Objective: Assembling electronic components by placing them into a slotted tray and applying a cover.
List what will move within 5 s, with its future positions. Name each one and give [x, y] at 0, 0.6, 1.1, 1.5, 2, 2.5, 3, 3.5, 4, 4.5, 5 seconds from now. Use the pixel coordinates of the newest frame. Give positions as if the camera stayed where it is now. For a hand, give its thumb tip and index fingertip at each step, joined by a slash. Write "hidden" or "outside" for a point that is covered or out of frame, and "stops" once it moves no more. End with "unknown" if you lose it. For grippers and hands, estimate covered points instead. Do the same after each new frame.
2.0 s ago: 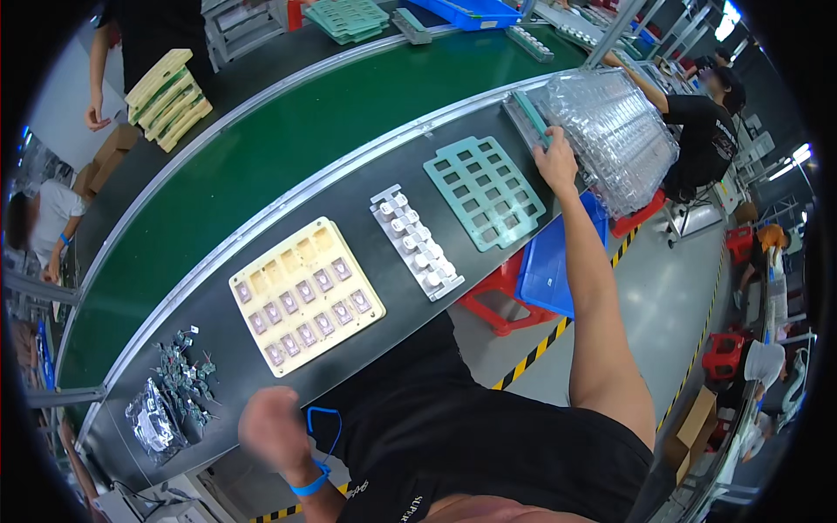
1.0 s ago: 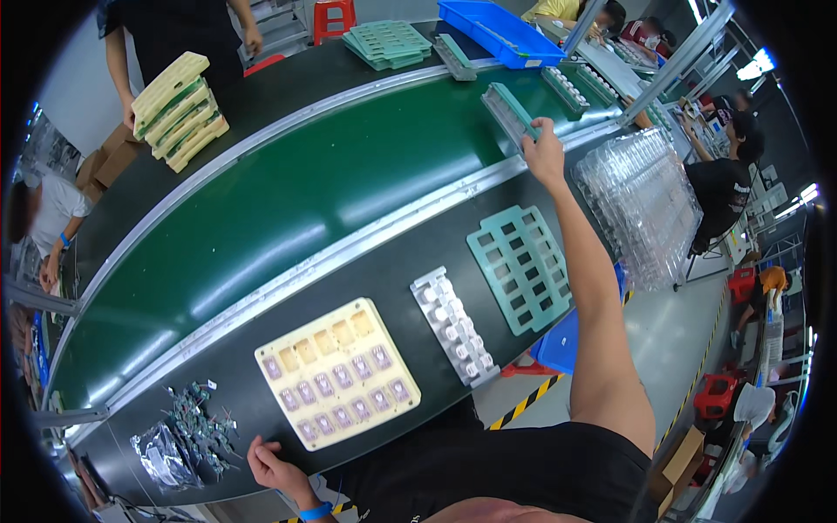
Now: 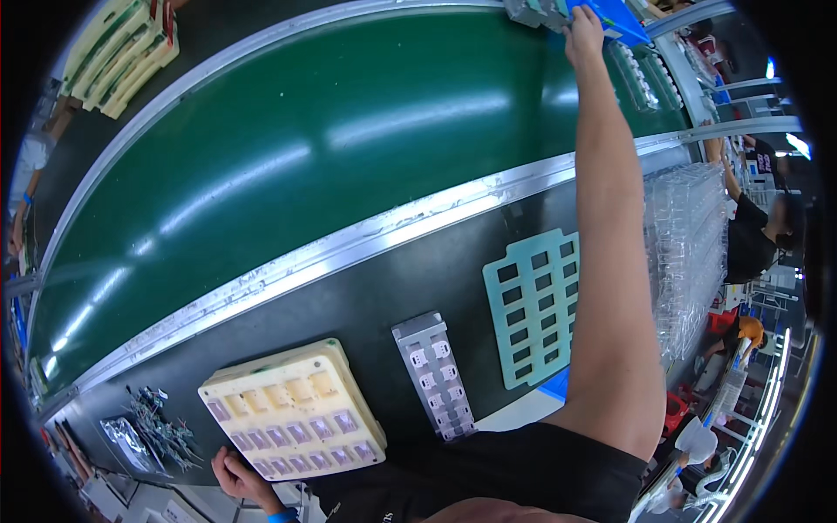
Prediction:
grey rack with teal bar: [552, 12] [559, 27] [578, 79] stops
small pink component: hidden hidden hidden hidden hidden hidden hidden hidden [242, 382] [234, 401] [234, 401]
small pink component: hidden hidden hidden [441, 330] [432, 346] [421, 364] [407, 387] [246, 411] stops
left hand: [224, 458]/[223, 448] [224, 445]/[223, 435] [225, 441]/[225, 429] [240, 462]/[239, 455] [423, 345]/[406, 335] [440, 299]/[439, 293] [254, 375]/[255, 359] [228, 356]/[230, 349] [222, 363]/[227, 347] [411, 367]/[401, 355] [382, 353]/[384, 340]
right hand: [583, 8]/[572, 4] [594, 34]/[582, 28] [469, 316]/[470, 290] [444, 300]/[449, 287] [446, 287]/[443, 273] [485, 254]/[475, 248] [436, 333]/[427, 296] [254, 358]/[252, 345] [285, 360]/[281, 341] [468, 306]/[467, 292] [492, 312]/[488, 285]

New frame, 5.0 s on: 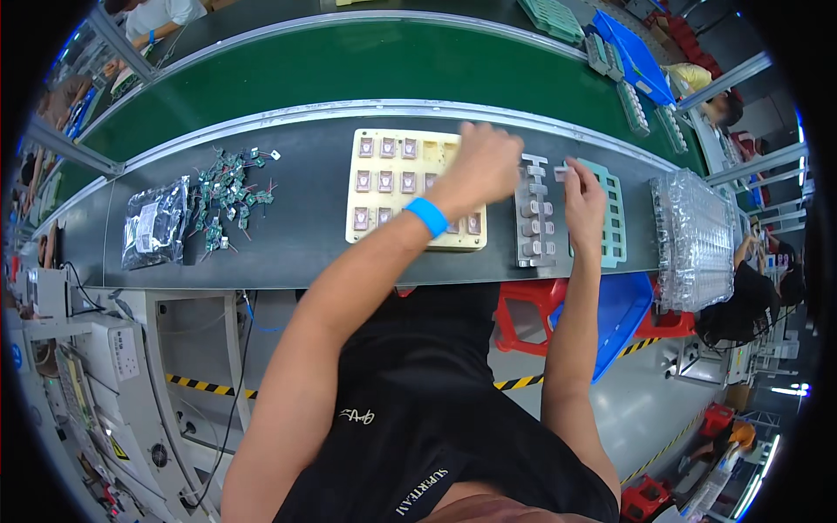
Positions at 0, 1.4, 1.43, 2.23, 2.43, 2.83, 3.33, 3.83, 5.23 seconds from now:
small pink component: [561, 171] [449, 151] stops
small pink component: hidden [549, 208] [549, 208] [549, 208] [560, 201] [483, 147] [471, 152] [471, 153] hidden
left hand: [506, 164]/[506, 161] [410, 126]/[417, 123] [405, 122]/[411, 119] [406, 156]/[402, 141] [392, 149]/[391, 132] [354, 145]/[358, 129] [354, 150]/[356, 133] [357, 153]/[360, 132] [372, 150]/[372, 130]
right hand: [569, 172]/[566, 165] [561, 183]/[560, 187] [560, 185]/[559, 188] [551, 210]/[548, 204] [562, 202]/[559, 195] [496, 147]/[492, 139] [479, 139]/[475, 136] [479, 140]/[477, 130] [434, 156]/[437, 136]

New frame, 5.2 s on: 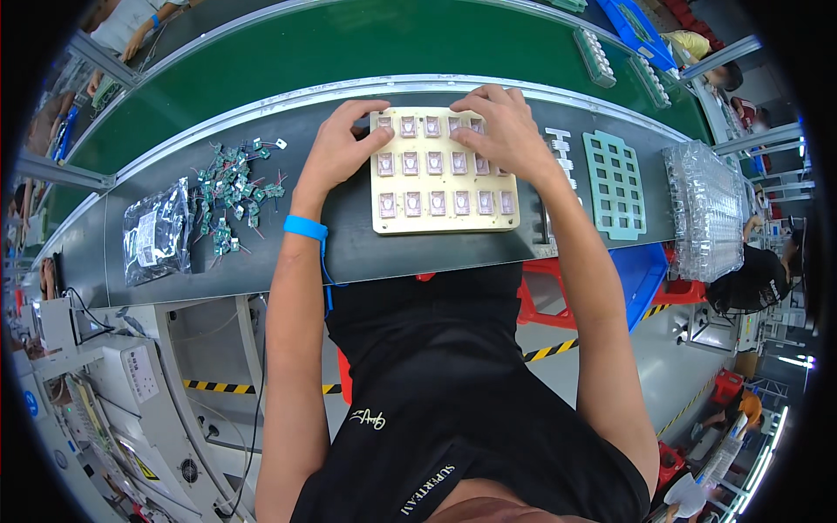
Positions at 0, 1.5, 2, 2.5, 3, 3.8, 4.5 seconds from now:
teal grid cover: [613, 184] [613, 184] [607, 192] [655, 208] [592, 122] [476, 154] [442, 163]
left hand: [390, 130]/[386, 109] [363, 147]/[363, 125] [322, 186]/[324, 169] [322, 183]/[325, 167] [435, 122]/[433, 106] [373, 133]/[384, 144] [359, 148]/[365, 149]
right hand: [457, 133]/[458, 112] [585, 140]/[591, 119] [618, 226]/[639, 219] [667, 257]/[661, 245] [665, 192]/[642, 174] [565, 143]/[546, 143] [519, 158]/[513, 152]

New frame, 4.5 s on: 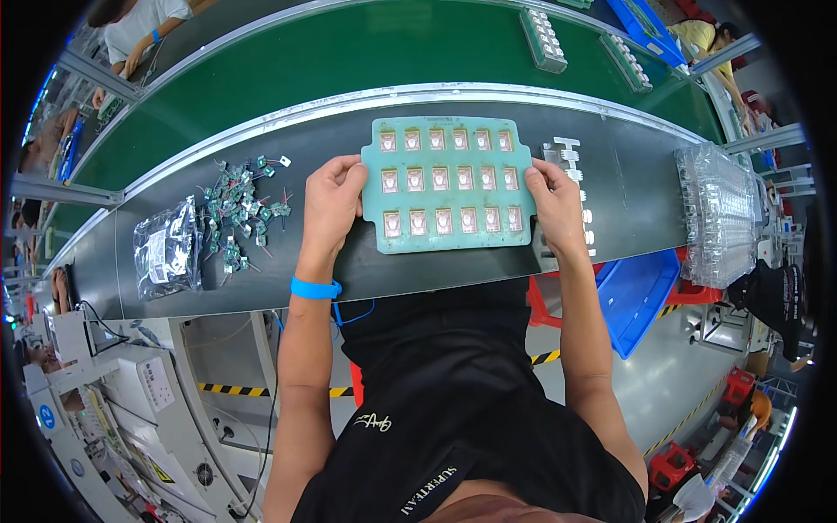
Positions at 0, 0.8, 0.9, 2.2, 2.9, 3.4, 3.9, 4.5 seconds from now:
teal grid cover: [447, 183] [441, 182] [438, 180] [287, 66] stops
cream slotted tray: [441, 187] [444, 186] [442, 185] [291, 78] stops
small pink component: hidden hidden hidden hidden [599, 210] [468, 150] [414, 146] [414, 148]
left hand: [364, 164]/[370, 163] [370, 178]/[374, 195] [368, 177]/[373, 195] [336, 119]/[337, 102] [575, 220]/[563, 210] [398, 138]/[403, 131] [388, 141]/[389, 137] [386, 139]/[391, 137]
right hand: [528, 170]/[522, 162] [522, 182]/[511, 185] [523, 183]/[511, 184] [598, 155]/[596, 146] [601, 209]/[598, 201] [476, 146]/[473, 135] [418, 138]/[418, 136] [428, 149]/[424, 140]

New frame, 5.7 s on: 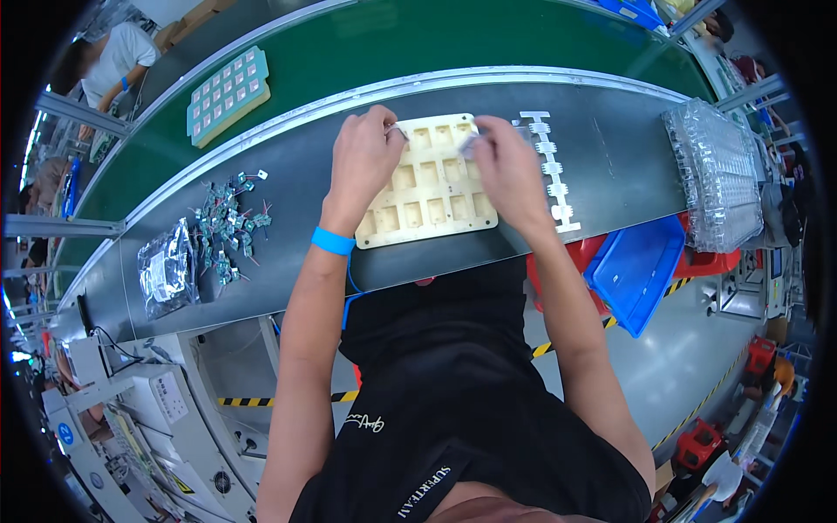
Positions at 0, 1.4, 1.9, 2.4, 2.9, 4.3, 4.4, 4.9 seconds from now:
notched metal rack: [549, 171] [549, 171] [549, 171] [549, 171] [541, 161] [652, 125] [657, 131] [658, 132]
small pink component: [469, 144] [422, 139] stops
left hand: [397, 132]/[392, 125] [403, 148]/[399, 125] [565, 220]/[550, 209] [448, 118]/[450, 116] [440, 126]/[441, 127] [353, 181]/[349, 158] [364, 178]/[359, 156] [374, 170]/[361, 153]
right hand: [479, 142]/[478, 127] [570, 204]/[576, 195] [583, 214]/[580, 202] [575, 208]/[574, 198] [534, 196]/[567, 165] [652, 135]/[666, 131] [657, 139]/[671, 135] [579, 77]/[576, 73]

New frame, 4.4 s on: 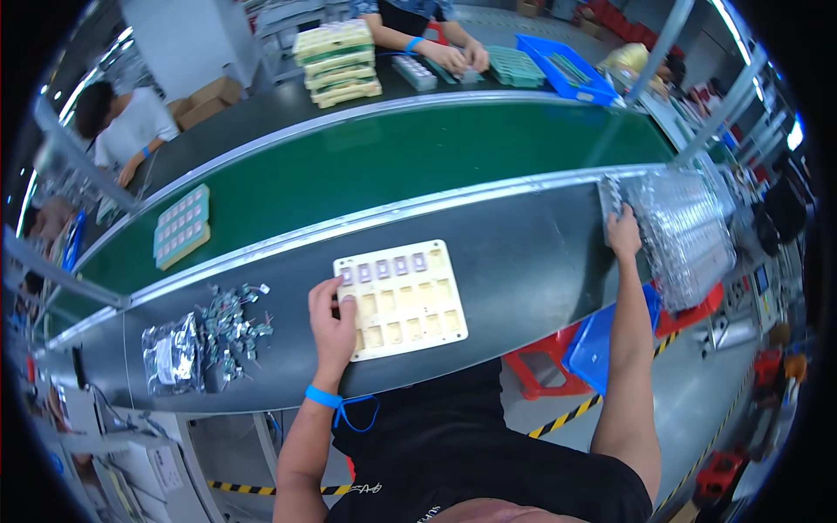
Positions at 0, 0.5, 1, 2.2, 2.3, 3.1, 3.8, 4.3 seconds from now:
left hand: [347, 299]/[342, 280] [355, 292]/[343, 277] [342, 278]/[334, 264] [328, 247]/[339, 247] [324, 250]/[336, 250] [344, 241]/[353, 239] [351, 233]/[356, 238] [359, 236]/[364, 243]
right hand: [612, 213]/[625, 204] [531, 177]/[529, 173] [485, 176]/[483, 168] [468, 190]/[465, 181] [464, 191]/[462, 183] [490, 185]/[490, 176] [460, 186]/[447, 185] [474, 185]/[466, 187]

